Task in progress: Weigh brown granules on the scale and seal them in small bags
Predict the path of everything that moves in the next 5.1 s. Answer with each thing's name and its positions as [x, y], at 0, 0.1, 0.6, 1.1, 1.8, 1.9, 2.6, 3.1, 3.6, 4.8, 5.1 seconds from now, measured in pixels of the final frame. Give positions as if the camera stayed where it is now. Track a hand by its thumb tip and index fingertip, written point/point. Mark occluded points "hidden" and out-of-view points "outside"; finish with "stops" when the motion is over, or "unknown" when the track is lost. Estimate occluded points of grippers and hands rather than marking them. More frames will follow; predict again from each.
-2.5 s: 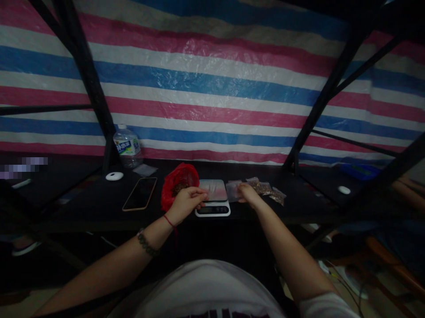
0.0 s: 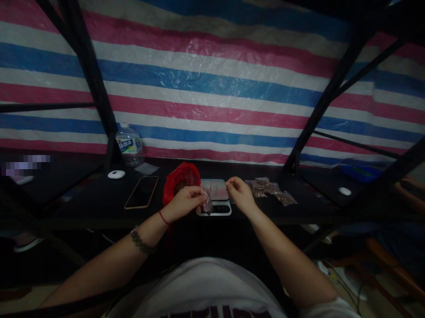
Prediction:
small zip bag of brown granules: [207, 201] [204, 201] [212, 208] [215, 213] [213, 206] [213, 206] [211, 206] [189, 168] [180, 178] [183, 182] [181, 181]
left hand: [210, 197]/[204, 204] [211, 200]/[205, 206] [217, 207]/[211, 212] [217, 207]/[212, 213] [213, 206]/[209, 213] [215, 208]/[210, 215] [205, 210]/[209, 200] [186, 176]/[184, 170] [176, 178]/[173, 174] [177, 177]/[180, 178] [174, 174]/[177, 173]
right hand: [226, 185]/[226, 188] [223, 188]/[225, 193] [205, 220]/[215, 217] [214, 210]/[212, 220] [220, 206]/[215, 209] [220, 208]/[213, 212] [218, 214]/[212, 203] [239, 178]/[234, 175] [245, 186]/[241, 184] stops

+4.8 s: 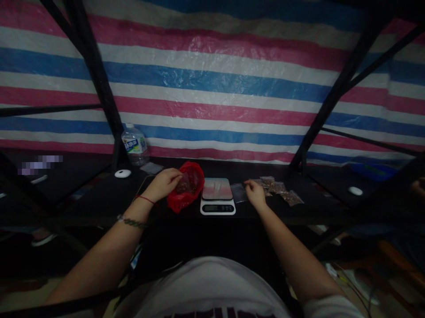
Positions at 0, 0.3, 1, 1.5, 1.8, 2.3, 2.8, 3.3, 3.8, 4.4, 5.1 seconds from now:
small zip bag of brown granules: [187, 181] [185, 180] [179, 178] [181, 183] [181, 182] [189, 171] [209, 186] [206, 193] [236, 191] stops
small zip bag of brown granules: [258, 185] [258, 185] [258, 185] [258, 185] [258, 185] [258, 185] [258, 185] [258, 185] [257, 184] [257, 184] [221, 193]
left hand: [181, 176]/[184, 177] [178, 174]/[181, 172] [175, 171]/[178, 170] [179, 176]/[184, 175] [176, 173]/[181, 171] [178, 166]/[178, 164] [202, 183]/[200, 175] [211, 192]/[210, 192] [202, 183]/[200, 185] [203, 184]/[201, 187] [214, 198]/[212, 201]
right hand: [248, 186]/[244, 183] [248, 186]/[244, 183] [248, 186]/[244, 184] [248, 186]/[243, 184] [248, 186]/[243, 184] [227, 188]/[225, 180] [227, 185]/[227, 187] [217, 196]/[218, 194] [244, 188]/[245, 183] [258, 186]/[260, 184] [229, 183]/[227, 186]

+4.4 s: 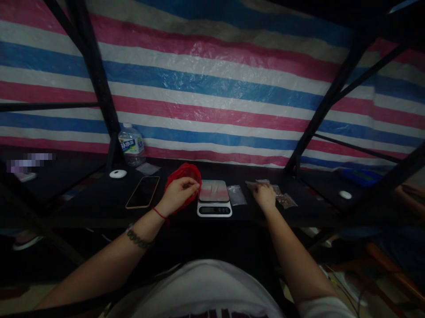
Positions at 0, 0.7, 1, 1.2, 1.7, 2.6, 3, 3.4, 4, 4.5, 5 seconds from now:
small zip bag of brown granules: [253, 186] [219, 194] [216, 199] [209, 204] [212, 214] [213, 215] [213, 213] [213, 211] [214, 220] [212, 210] [176, 168]
left hand: [201, 185]/[199, 188] [212, 200]/[210, 203] [211, 199]/[206, 209] [212, 198]/[206, 208] [216, 206]/[210, 214] [217, 213]/[211, 218] [213, 210]/[208, 218] [208, 211]/[206, 218] [215, 213]/[211, 222] [207, 220]/[211, 210] [179, 176]/[174, 168]
right hand: [254, 188]/[256, 186] [227, 185]/[224, 188] [220, 189]/[220, 193] [215, 196]/[219, 203] [211, 212]/[213, 219] [208, 214]/[216, 222] [213, 213]/[215, 221] [218, 208]/[223, 217] [217, 216]/[211, 218] [219, 217]/[212, 208] [245, 184]/[242, 181]

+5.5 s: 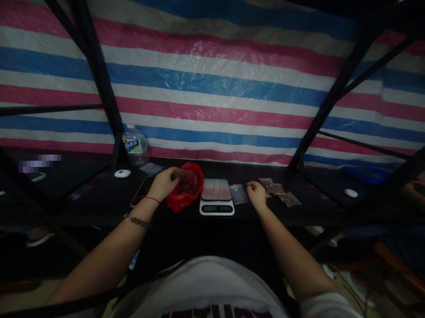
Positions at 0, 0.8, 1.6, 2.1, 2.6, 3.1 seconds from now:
small zip bag of brown granules: [183, 176] [186, 169] [185, 168] [218, 182] [219, 191] [225, 188]
left hand: [179, 178]/[180, 171] [186, 167]/[187, 160] [179, 161]/[181, 159] [203, 178]/[202, 172] [210, 188]/[209, 193] [212, 194]/[212, 194]
right hand: [250, 187]/[247, 185] [251, 187]/[247, 185] [251, 187]/[247, 185] [223, 190]/[222, 180] [225, 196]/[224, 197] [232, 182]/[232, 185]

